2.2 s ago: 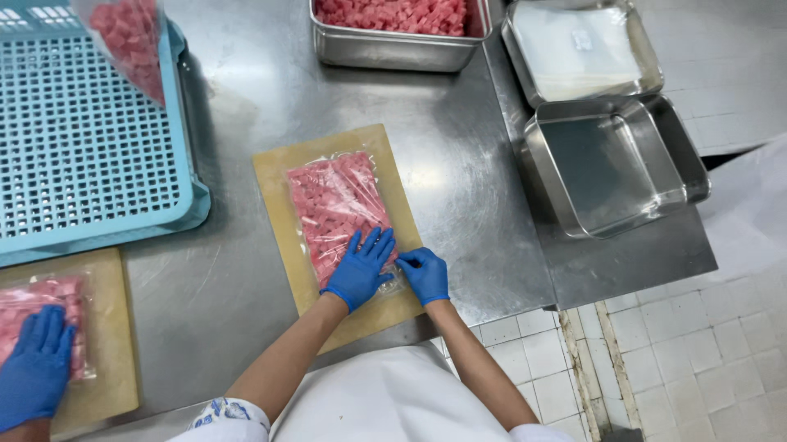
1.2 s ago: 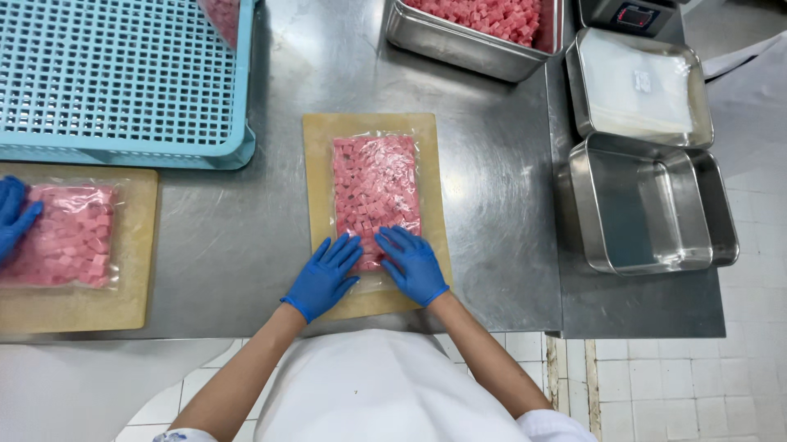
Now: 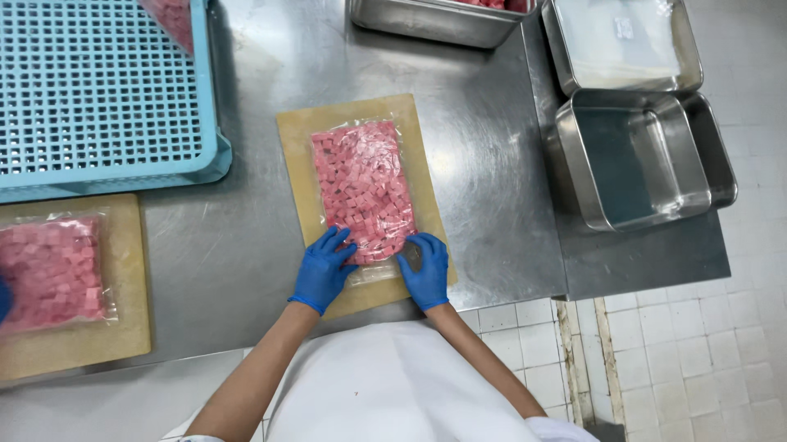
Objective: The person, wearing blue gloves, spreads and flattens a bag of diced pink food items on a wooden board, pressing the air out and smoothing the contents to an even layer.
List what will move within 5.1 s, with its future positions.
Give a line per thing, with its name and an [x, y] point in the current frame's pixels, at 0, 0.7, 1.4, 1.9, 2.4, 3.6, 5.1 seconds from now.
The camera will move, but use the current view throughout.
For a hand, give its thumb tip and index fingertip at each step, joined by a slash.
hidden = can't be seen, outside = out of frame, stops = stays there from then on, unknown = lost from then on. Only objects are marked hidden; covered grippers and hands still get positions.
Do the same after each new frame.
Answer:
left hand: [356, 266]/[356, 248] [384, 260]/[393, 232] [394, 255]/[404, 227] [395, 254]/[403, 226] [398, 252]/[405, 227] [373, 264]/[374, 229] [340, 276]/[337, 282]
right hand: [398, 256]/[409, 237] [403, 249]/[411, 243] [409, 245]/[417, 245] [417, 245]/[421, 241] [418, 246]/[424, 242] [387, 252]/[385, 246] [341, 266]/[342, 261]

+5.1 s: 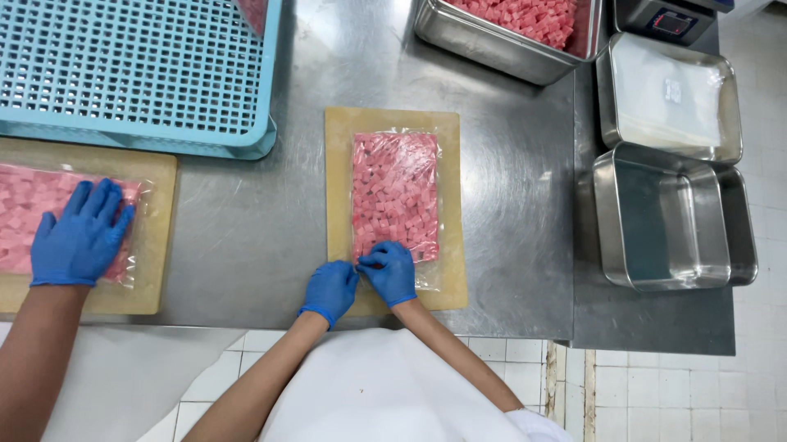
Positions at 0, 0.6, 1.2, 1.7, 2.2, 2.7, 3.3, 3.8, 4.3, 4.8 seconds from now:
left hand: [355, 272]/[351, 277] [352, 273]/[344, 274] [387, 261]/[398, 243] [406, 262]/[418, 236] [423, 263]/[431, 233] [429, 255]/[446, 230] [368, 269]/[370, 238] [373, 263]/[378, 237] [387, 263]/[401, 222] [388, 259]/[400, 220]
right hand: [359, 262]/[361, 258] [378, 262]/[384, 251] [416, 257]/[426, 248] [436, 255]/[441, 249] [429, 255]/[438, 246] [437, 250]/[445, 247] [438, 281]/[438, 276] [421, 260]/[425, 251] [396, 255]/[401, 216] [398, 252]/[404, 213]

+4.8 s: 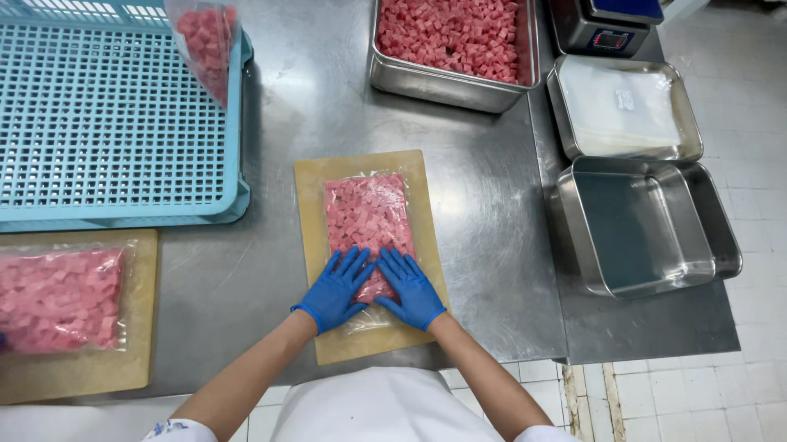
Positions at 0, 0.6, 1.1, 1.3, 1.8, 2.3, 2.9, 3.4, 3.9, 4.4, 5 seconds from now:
left hand: [366, 307]/[374, 268] [373, 286]/[366, 248] [345, 235]/[336, 210] [345, 236]/[336, 211] [345, 235]/[337, 210] [342, 235]/[334, 211] [345, 236]/[338, 207] [344, 234]/[333, 205] [346, 235]/[336, 208] [347, 219]/[322, 192] [360, 241]/[349, 213]
right hand: [376, 299]/[376, 260] [379, 259]/[373, 240] [351, 211]/[352, 207] [351, 215]/[353, 210] [347, 216]/[352, 212] [345, 211]/[351, 210] [349, 208]/[352, 203] [348, 212]/[352, 206] [345, 208]/[352, 205] [346, 214]/[354, 209] [355, 223]/[356, 221]

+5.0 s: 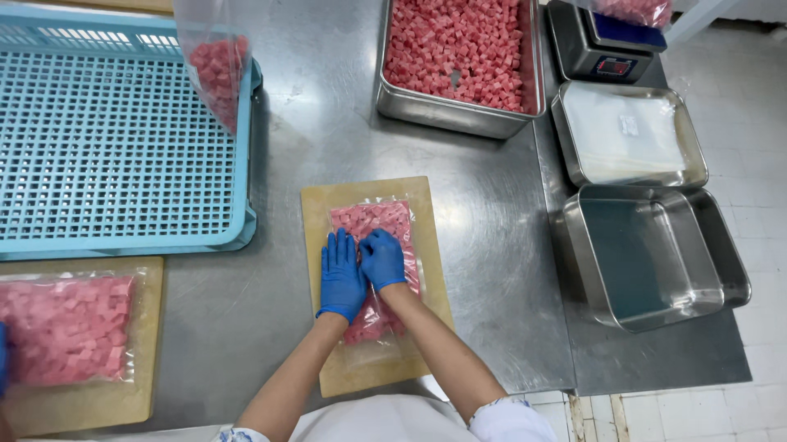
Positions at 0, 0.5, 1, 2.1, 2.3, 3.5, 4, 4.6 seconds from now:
left hand: [363, 265]/[352, 237] [368, 277]/[363, 247] [368, 276]/[364, 245] [370, 285]/[363, 254] [370, 284]/[362, 253] [380, 299]/[363, 269] [383, 296]/[365, 265] [364, 347]/[379, 324]
right hand: [358, 246]/[359, 244] [373, 268]/[369, 246] [381, 278]/[387, 247] [380, 285]/[387, 254] [378, 278]/[386, 248] [364, 234]/[370, 207] [374, 261]/[376, 233] [436, 344]/[414, 332]

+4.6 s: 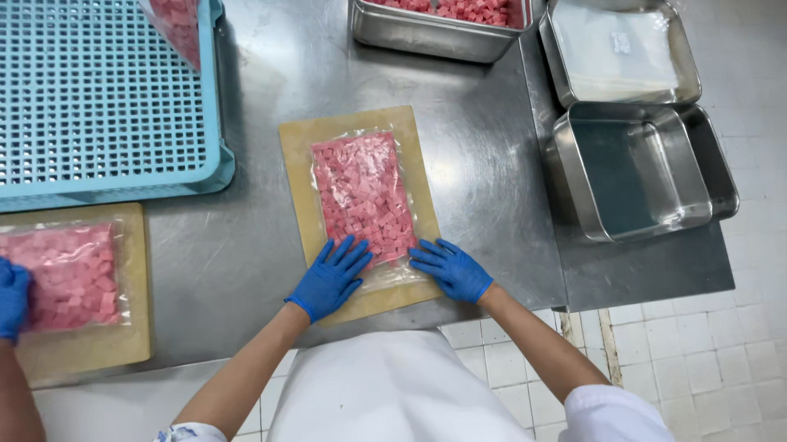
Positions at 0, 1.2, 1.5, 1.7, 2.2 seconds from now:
left hand: [359, 279]/[372, 255] [347, 296]/[348, 283] [342, 284]/[343, 279] [345, 281]/[343, 276] [336, 266]/[336, 262]
right hand: [431, 272]/[408, 262] [417, 270]/[411, 267] [416, 265]/[411, 265] [416, 267]/[410, 265] [413, 251]/[416, 251]

